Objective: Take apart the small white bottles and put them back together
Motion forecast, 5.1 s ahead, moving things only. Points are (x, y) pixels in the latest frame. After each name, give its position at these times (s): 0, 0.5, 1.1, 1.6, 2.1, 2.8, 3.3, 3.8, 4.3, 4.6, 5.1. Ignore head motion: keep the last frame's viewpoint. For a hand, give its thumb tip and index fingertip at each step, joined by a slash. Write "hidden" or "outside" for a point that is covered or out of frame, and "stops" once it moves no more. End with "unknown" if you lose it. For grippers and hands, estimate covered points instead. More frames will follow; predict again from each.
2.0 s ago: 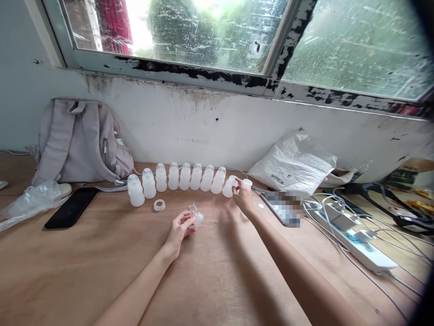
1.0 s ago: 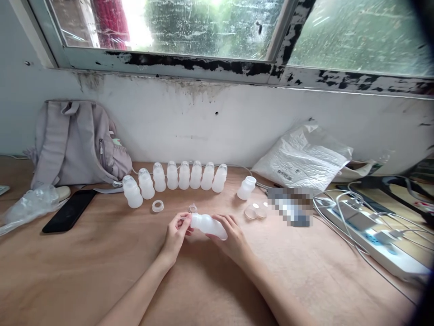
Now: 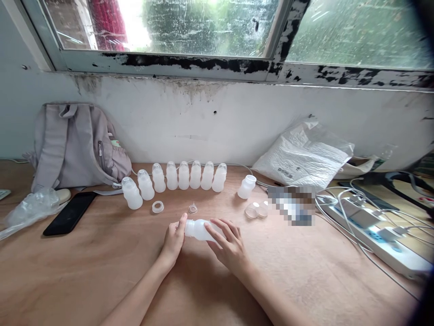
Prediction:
small white bottle: (205, 231) (212, 238) (207, 241) (200, 255) (197, 239) (193, 231) (194, 237) (196, 237) (197, 241) (199, 245) (212, 215)
white collar with clear nipple: (188, 228) (194, 222) (194, 220) (183, 229) (196, 211) (202, 211) (210, 225) (212, 230) (214, 238) (215, 241) (229, 210)
clear dome cap: (252, 212) (252, 212) (252, 212) (252, 212) (252, 212) (234, 216) (223, 216) (223, 229) (221, 237) (220, 241) (236, 209)
left hand: (187, 217)/(186, 235) (190, 217)/(193, 210) (190, 219)/(195, 211) (194, 226)/(194, 228) (199, 223)/(203, 224) (198, 220)/(196, 215) (205, 232)/(201, 224) (204, 233)/(201, 223) (194, 221)/(200, 233) (195, 224)/(200, 239) (192, 221)/(194, 215)
right hand: (212, 238)/(204, 225) (212, 228)/(207, 235) (205, 235)/(201, 238) (194, 259)/(192, 244) (230, 212)/(229, 210) (239, 206)/(240, 203) (232, 209)/(229, 215) (225, 215)/(229, 228) (223, 219)/(215, 235) (222, 224)/(218, 241) (229, 207)/(229, 203)

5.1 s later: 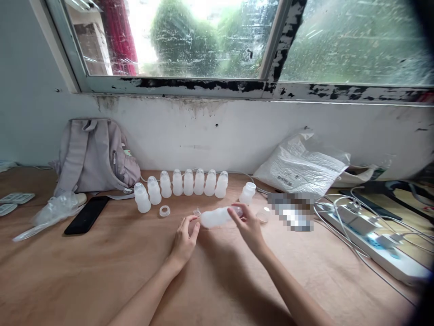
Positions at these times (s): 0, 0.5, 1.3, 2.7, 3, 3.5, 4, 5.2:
small white bottle: (215, 218) (233, 191) stops
clear dome cap: (237, 212) (236, 180) stops
white screw ring: (165, 211) (165, 211) hidden (204, 226) (206, 226) (211, 233) (209, 232) (205, 236)
clear silicone nipple: (197, 213) (197, 213) (197, 213) (206, 230) (207, 227) (211, 233) (209, 232) (205, 234)
left hand: (197, 223)/(199, 218) (191, 225)/(194, 220) (187, 223)/(185, 214) (202, 226)/(205, 220) (203, 225)/(211, 223) (207, 229)/(213, 227) (205, 227)/(209, 224) (205, 231)/(206, 233)
right hand: (230, 211)/(230, 207) (231, 181)/(235, 176) (217, 202)/(214, 204) (209, 235)/(205, 230) (210, 235)/(204, 231) (210, 230)/(208, 229) (207, 230)/(206, 231) (205, 230)/(206, 235)

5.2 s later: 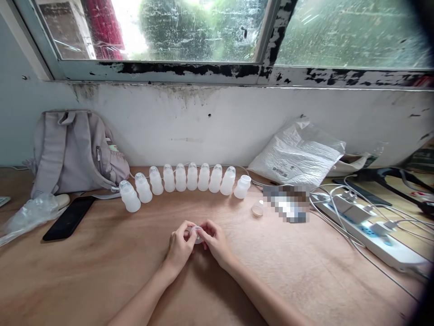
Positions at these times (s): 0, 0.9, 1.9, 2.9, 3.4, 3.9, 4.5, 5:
white screw ring: (197, 235) (196, 228) (196, 229) (200, 230) (199, 230) (196, 230) (187, 221) (186, 221)
clear silicone nipple: (197, 233) (196, 226) (196, 228) (200, 229) (199, 229) (196, 229) (187, 221) (183, 221)
left hand: (197, 230)/(198, 231) (196, 230)/(198, 223) (195, 232)/(198, 220) (196, 234)/(202, 222) (195, 233)/(203, 224) (193, 228)/(197, 227) (190, 226)/(190, 214) (188, 227)/(186, 219)
right hand: (197, 228)/(198, 233) (197, 230)/(197, 226) (197, 229)/(198, 229) (200, 229)/(203, 229) (201, 229)/(204, 231) (197, 229)/(200, 231) (221, 213)/(226, 201) (234, 194)/(252, 187)

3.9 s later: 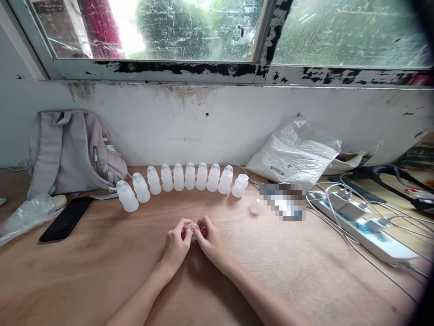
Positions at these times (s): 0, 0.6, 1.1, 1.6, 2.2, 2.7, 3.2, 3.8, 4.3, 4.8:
small white bottle: (239, 186) (239, 186) (239, 185) (229, 200) (189, 227) (195, 228) (195, 223) (194, 225) (184, 242) (184, 240)
white screw ring: (193, 229) (184, 221) (184, 220) (175, 213) (172, 220) (180, 216) (180, 212) (179, 214) (171, 223) (169, 221)
clear silicone nipple: (193, 228) (184, 221) (181, 220) hidden hidden hidden hidden hidden (166, 217) (162, 215)
left hand: (191, 227)/(194, 226) (188, 225)/(188, 214) (185, 227)/(183, 219) (172, 209)/(173, 213) (171, 209)/(174, 221) (175, 213)/(179, 207) (177, 217)/(176, 204) (178, 215)/(182, 209) (178, 215)/(181, 217) (174, 214)/(176, 211)
right hand: (194, 228)/(197, 230) (219, 212)/(224, 200) (231, 193)/(249, 186) (223, 201)/(236, 194) (197, 233)/(196, 217) (206, 217)/(199, 231) (199, 226)/(199, 220) (197, 228)/(199, 221) (182, 250)/(184, 236) (188, 236)/(184, 238)

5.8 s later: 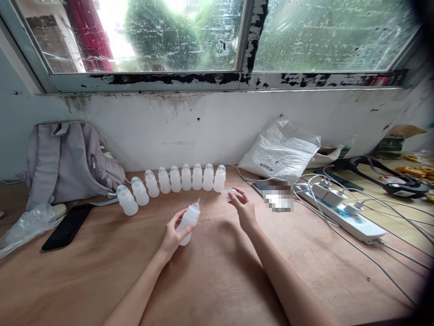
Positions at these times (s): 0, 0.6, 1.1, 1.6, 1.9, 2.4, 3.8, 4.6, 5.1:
small white bottle: (188, 226) (189, 226) (192, 232) (192, 237) (195, 236) (194, 221) (231, 183) stops
white screw ring: (194, 210) (201, 217) (206, 225) (205, 232) (209, 228) (201, 207) (234, 175) stops
clear silicone nipple: (197, 204) (205, 212) (212, 224) hidden hidden hidden hidden hidden hidden
clear dome cap: (229, 195) (207, 211) (214, 223) (212, 231) (214, 227) (205, 201) (235, 171) stops
left hand: (194, 225)/(189, 211) (197, 231)/(193, 217) (198, 238)/(198, 223) (199, 242)/(201, 225) (204, 241)/(203, 222) (187, 220)/(188, 210) (189, 229)/(186, 218) (137, 205)/(118, 204) (130, 206)/(119, 205)
right hand: (232, 194)/(233, 188) (208, 208)/(209, 203) (213, 204)/(209, 220) (205, 212)/(195, 220) (211, 206)/(199, 213) (192, 224)/(192, 213) (234, 196)/(239, 186) (215, 217)/(210, 214) (215, 217)/(212, 210)

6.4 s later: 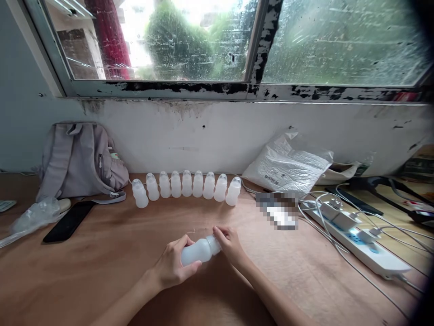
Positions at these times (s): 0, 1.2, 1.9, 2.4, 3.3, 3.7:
small white bottle: (196, 253) (167, 239) (185, 246) (177, 240) (180, 241) (125, 205)
clear dome cap: (217, 243) (235, 213) (231, 219) stops
white collar with clear nipple: (212, 245) (178, 218) (200, 222) (192, 218) (198, 216) (201, 218)
left hand: (198, 263)/(193, 252) (172, 240)/(171, 234) (181, 238)/(195, 245) (174, 234)/(189, 237) (176, 231)/(189, 239) (134, 209)/(128, 208)
right hand: (213, 227)/(222, 241) (227, 210)/(233, 206) (193, 217)/(197, 225) (200, 217)/(197, 214) (208, 212)/(204, 210) (209, 213)/(206, 211)

